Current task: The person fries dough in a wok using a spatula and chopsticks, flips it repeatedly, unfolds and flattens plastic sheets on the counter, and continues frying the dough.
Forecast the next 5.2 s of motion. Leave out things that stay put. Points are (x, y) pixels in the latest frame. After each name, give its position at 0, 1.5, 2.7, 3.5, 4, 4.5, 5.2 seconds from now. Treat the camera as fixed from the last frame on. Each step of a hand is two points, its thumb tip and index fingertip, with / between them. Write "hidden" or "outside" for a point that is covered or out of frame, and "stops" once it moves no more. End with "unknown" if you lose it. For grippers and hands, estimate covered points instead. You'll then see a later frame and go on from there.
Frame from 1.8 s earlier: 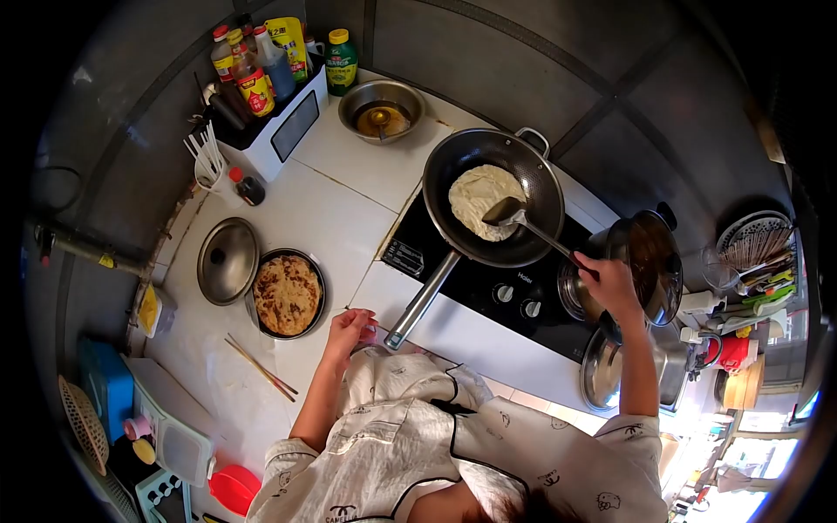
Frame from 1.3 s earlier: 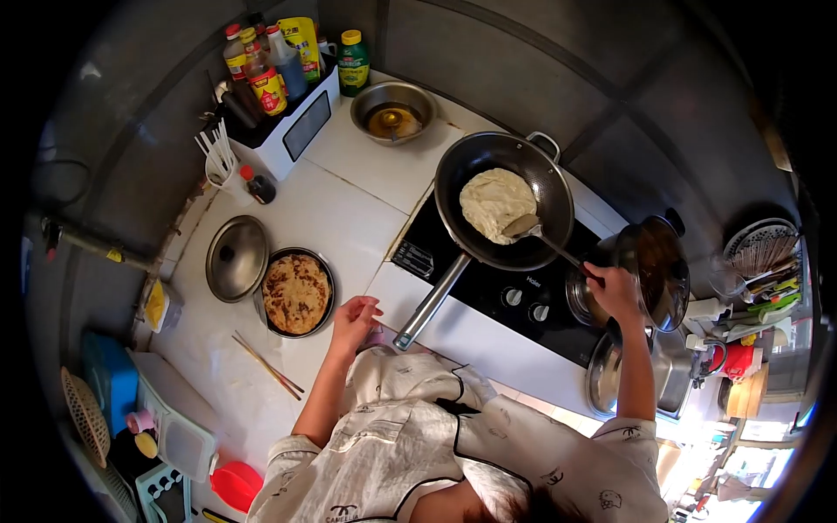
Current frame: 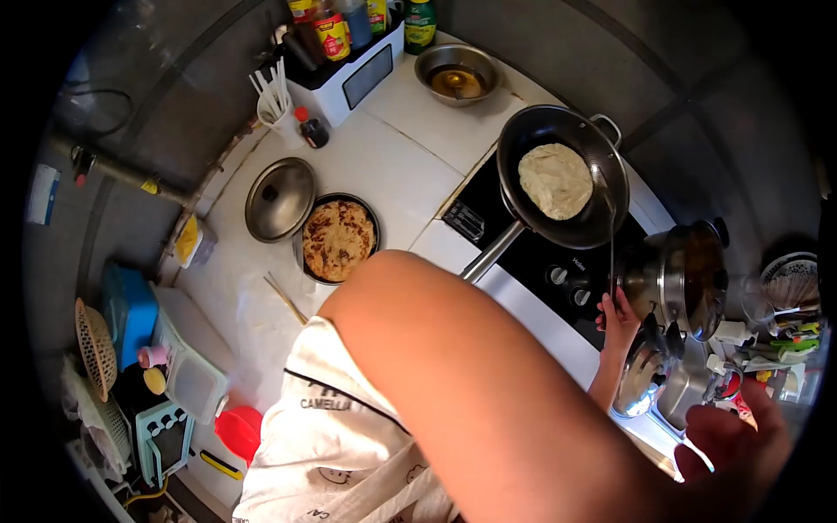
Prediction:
metal spatula with dark red handle: (612, 246) (605, 216) (584, 195) (558, 201) (593, 224) (585, 224) (604, 221)
pale round dough flatbread: (555, 180) (578, 178) (573, 172) (576, 168) (574, 170) stops
left hand: (633, 490)/(641, 481) (538, 355)/(552, 313) (473, 340)/(472, 305) (471, 335)/(470, 299) (467, 336)/(465, 301) stops
right hand: (605, 294)/(614, 285) (610, 276)/(621, 260) (595, 240)/(599, 221) (573, 249)/(574, 230) (607, 275)/(612, 256) (608, 281)/(608, 260) (624, 272)/(626, 250)

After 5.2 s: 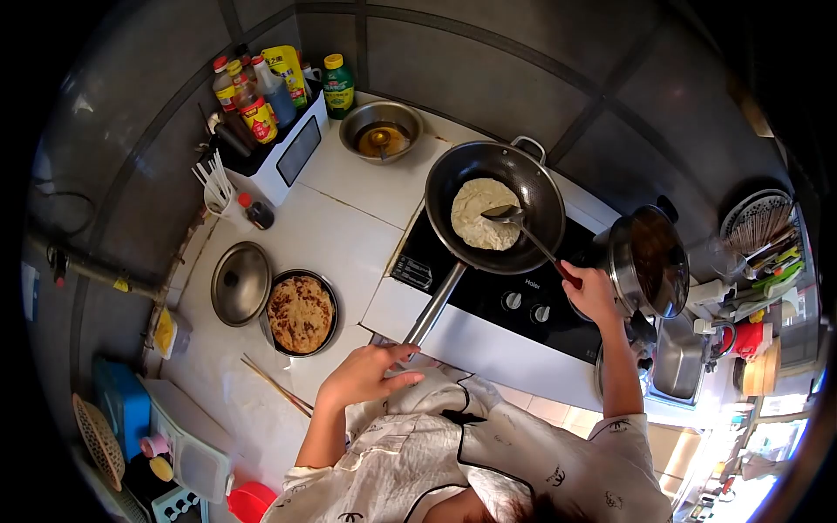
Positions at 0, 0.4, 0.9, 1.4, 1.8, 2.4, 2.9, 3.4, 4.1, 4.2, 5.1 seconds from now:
metal spatula with dark red handle: (536, 242) (540, 238) (539, 238) (503, 224) (504, 223) (561, 266) (554, 268) (556, 257) (558, 258) (549, 260) (511, 262)
left hand: (422, 379)/(415, 352) (418, 376)/(410, 348) (404, 359)/(398, 339) (398, 347)/(389, 332) (390, 340)/(383, 331) (394, 322)/(390, 321) (390, 327)/(386, 323) (390, 328)/(384, 324) (384, 333)/(379, 329) (382, 332)/(377, 328) (376, 327)/(372, 324)
right hand: (567, 283)/(564, 262) (564, 281)/(563, 261) (566, 282)/(566, 262) (525, 263)/(523, 244) (529, 265)/(530, 243) (560, 313)/(560, 304) (549, 320)/(550, 310) (568, 295)/(571, 280) (592, 260)/(583, 260) (585, 264)/(574, 265) (538, 274)/(529, 278)

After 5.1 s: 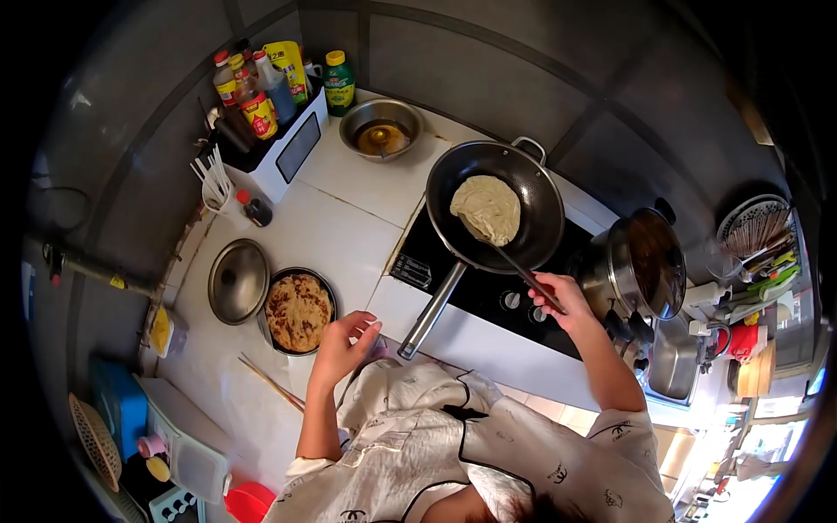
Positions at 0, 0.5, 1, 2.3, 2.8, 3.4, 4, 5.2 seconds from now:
metal spatula with dark red handle: (513, 263) (516, 251) (519, 277) (486, 275) (469, 254) (507, 238) (530, 231) (537, 241)
pale round dough flatbread: (487, 208) (484, 207) (485, 209) (485, 209) (489, 207) (515, 199) (490, 198) (490, 208)
left hand: (379, 327)/(374, 323) (382, 326)/(379, 324) (383, 321)/(380, 316) (370, 307)/(369, 305) (368, 304)/(369, 303) (363, 305)/(366, 304) (366, 315)/(370, 313) (378, 323)/(382, 322)
right hand: (539, 275)/(530, 279) (559, 264)/(546, 269) (549, 286)/(540, 285) (489, 299)/(487, 292) (459, 272)/(458, 279) (494, 260)/(494, 258) (538, 287)/(547, 261) (582, 288)/(571, 264)

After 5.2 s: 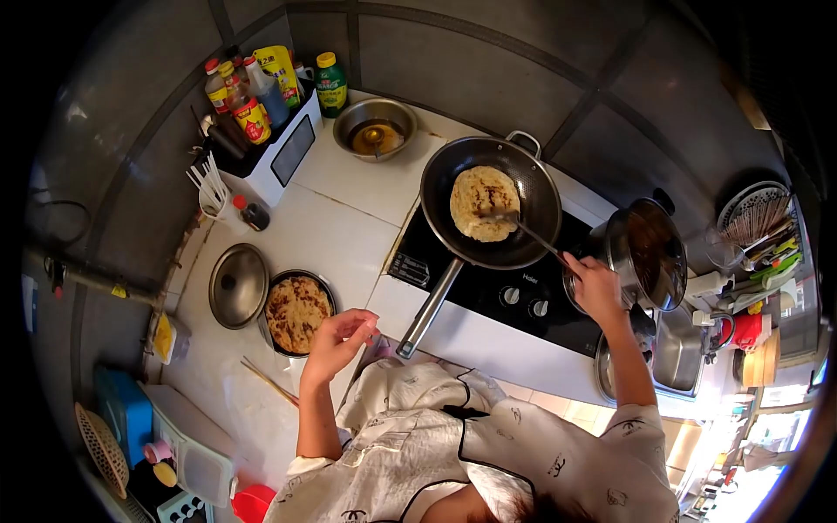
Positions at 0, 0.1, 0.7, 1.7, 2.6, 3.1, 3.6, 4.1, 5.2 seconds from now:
metal spatula with dark red handle: (532, 235) (527, 226) (530, 252) (520, 246) (552, 243) (533, 227) (505, 226) stops
left hand: (374, 322)/(378, 321) (376, 322)/(379, 322) (377, 322)/(381, 322) (377, 325)/(381, 325) (378, 323)/(382, 323) (384, 323)/(387, 323) (387, 325)/(391, 324) stops
right hand: (580, 282)/(568, 257) (566, 278)/(556, 252) (581, 299)/(564, 275) (575, 287)/(559, 266) (607, 281)/(590, 260) (576, 270)/(564, 245) (552, 276)/(537, 249) stops

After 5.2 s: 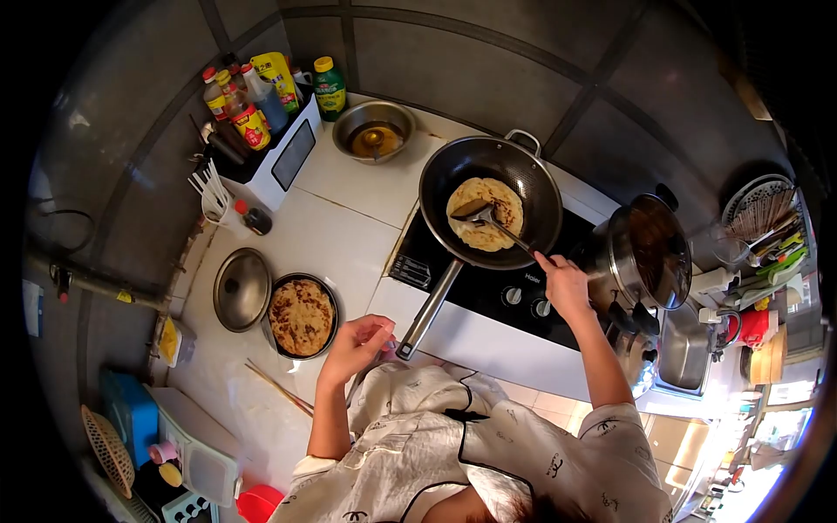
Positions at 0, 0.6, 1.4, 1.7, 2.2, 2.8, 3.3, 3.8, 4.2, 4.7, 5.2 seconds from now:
metal spatula with dark red handle: (505, 231) (534, 226) (516, 230) (515, 223) (528, 241) (527, 236) (516, 243) (511, 241) (506, 244) (507, 242) (520, 255)
round steel lid with black knob: (242, 289) (242, 289) (242, 289) (242, 289) (242, 289) (242, 289) (242, 289) (242, 289) (241, 289) (307, 194) (320, 190)
left hand: (390, 328)/(395, 328) (384, 330)/(389, 330) (378, 328)/(381, 329) (378, 330)/(382, 329) (381, 326)/(385, 327) (389, 328)/(392, 329) (402, 344)/(404, 344) (268, 308)/(264, 308) (233, 283)/(221, 283) (299, 190)/(293, 185) (316, 189)/(306, 180)
right hand: (556, 279)/(539, 253) (569, 274)/(560, 250) (555, 274)/(546, 251) (552, 272)/(543, 249) (563, 293)/(556, 267) (551, 295)/(550, 270) (528, 300)/(533, 273) (519, 298)/(526, 269) (493, 290)/(496, 265) (499, 289)/(504, 270) (520, 315)/(531, 297)

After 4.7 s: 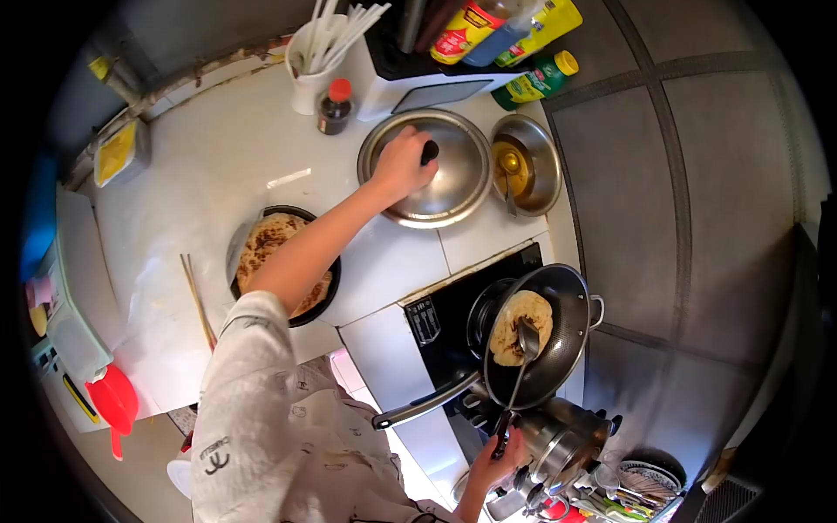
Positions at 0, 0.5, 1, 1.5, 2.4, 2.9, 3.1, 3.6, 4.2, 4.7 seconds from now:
pair of wooden chopsticks: (200, 305) (200, 305) (200, 305) (200, 305) (200, 305) (208, 309) (202, 316) (203, 300) (198, 314) (260, 294)
left hand: (428, 164)/(427, 146) (435, 168)/(436, 146) (428, 178)/(436, 158) (399, 233)/(399, 204) (225, 300)/(218, 284) (206, 251)/(202, 234) (186, 290)/(174, 280) (209, 339)/(201, 336) (209, 354)/(201, 359) (260, 343)/(261, 338)
right hand: (497, 440)/(513, 430) (487, 457)/(505, 451) (472, 463)/(496, 457) (478, 456)/(501, 451) (455, 477)/(471, 468) (440, 471)/(454, 461) (432, 468)/(444, 459) (434, 455)/(441, 444) (424, 458)/(427, 447) (412, 464)/(414, 454)

